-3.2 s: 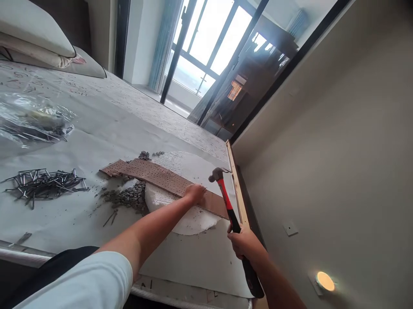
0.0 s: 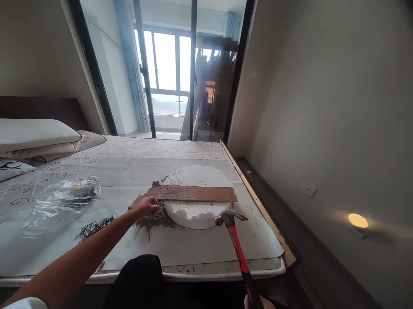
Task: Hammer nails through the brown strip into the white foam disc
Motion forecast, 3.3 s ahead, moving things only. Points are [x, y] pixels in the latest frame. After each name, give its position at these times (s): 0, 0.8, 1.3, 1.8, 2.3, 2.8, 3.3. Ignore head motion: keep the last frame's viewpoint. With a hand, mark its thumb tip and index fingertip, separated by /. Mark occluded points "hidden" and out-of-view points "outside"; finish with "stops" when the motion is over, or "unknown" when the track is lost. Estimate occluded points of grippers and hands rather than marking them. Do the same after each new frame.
red and black claw hammer: hidden hidden hidden [245, 215] [230, 204] stops
metal nail: [158, 205] [209, 188] [210, 188] [211, 188] [210, 189] [211, 190] [211, 192]
left hand: [162, 209]/[158, 208] [211, 186]/[210, 190] [212, 186]/[211, 190] [212, 187]/[211, 192] stops

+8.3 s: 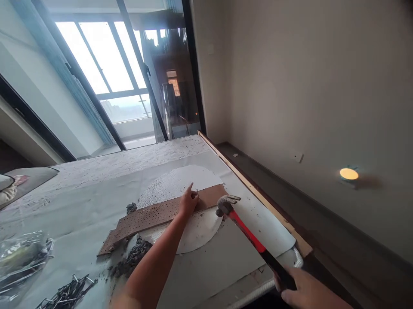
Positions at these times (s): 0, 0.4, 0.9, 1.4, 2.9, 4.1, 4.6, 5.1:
red and black claw hammer: [263, 251] [233, 200] [226, 199] [226, 207] [228, 208] [229, 206] [228, 213] [238, 251]
left hand: [197, 196]/[193, 182] [196, 198]/[184, 182] [197, 199]/[186, 182] [197, 200]/[187, 183] [198, 197]/[200, 200] [196, 200]/[198, 197] [187, 196]/[191, 193] [162, 198]/[164, 194]
right hand: [283, 285]/[278, 280] [243, 222]/[239, 216] [235, 223]/[231, 216] [236, 228]/[232, 221] [237, 228]/[234, 220] [236, 229]/[233, 222] [238, 234]/[234, 225] [267, 265]/[257, 265]

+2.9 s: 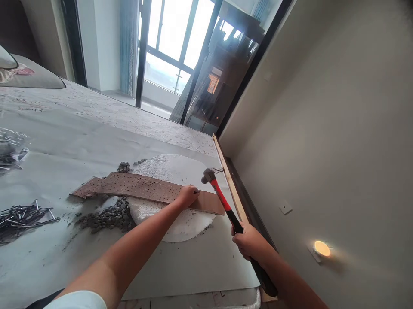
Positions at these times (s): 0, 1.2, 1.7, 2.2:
red and black claw hammer: [234, 221] [234, 220] [228, 225] [219, 265]
left hand: [198, 193]/[198, 197] [195, 194]/[198, 193] [191, 187]/[194, 186] [180, 176]/[182, 174]
right hand: [235, 244]/[234, 235] [231, 244]/[231, 236] [230, 249]/[230, 239] [243, 292]/[233, 287]

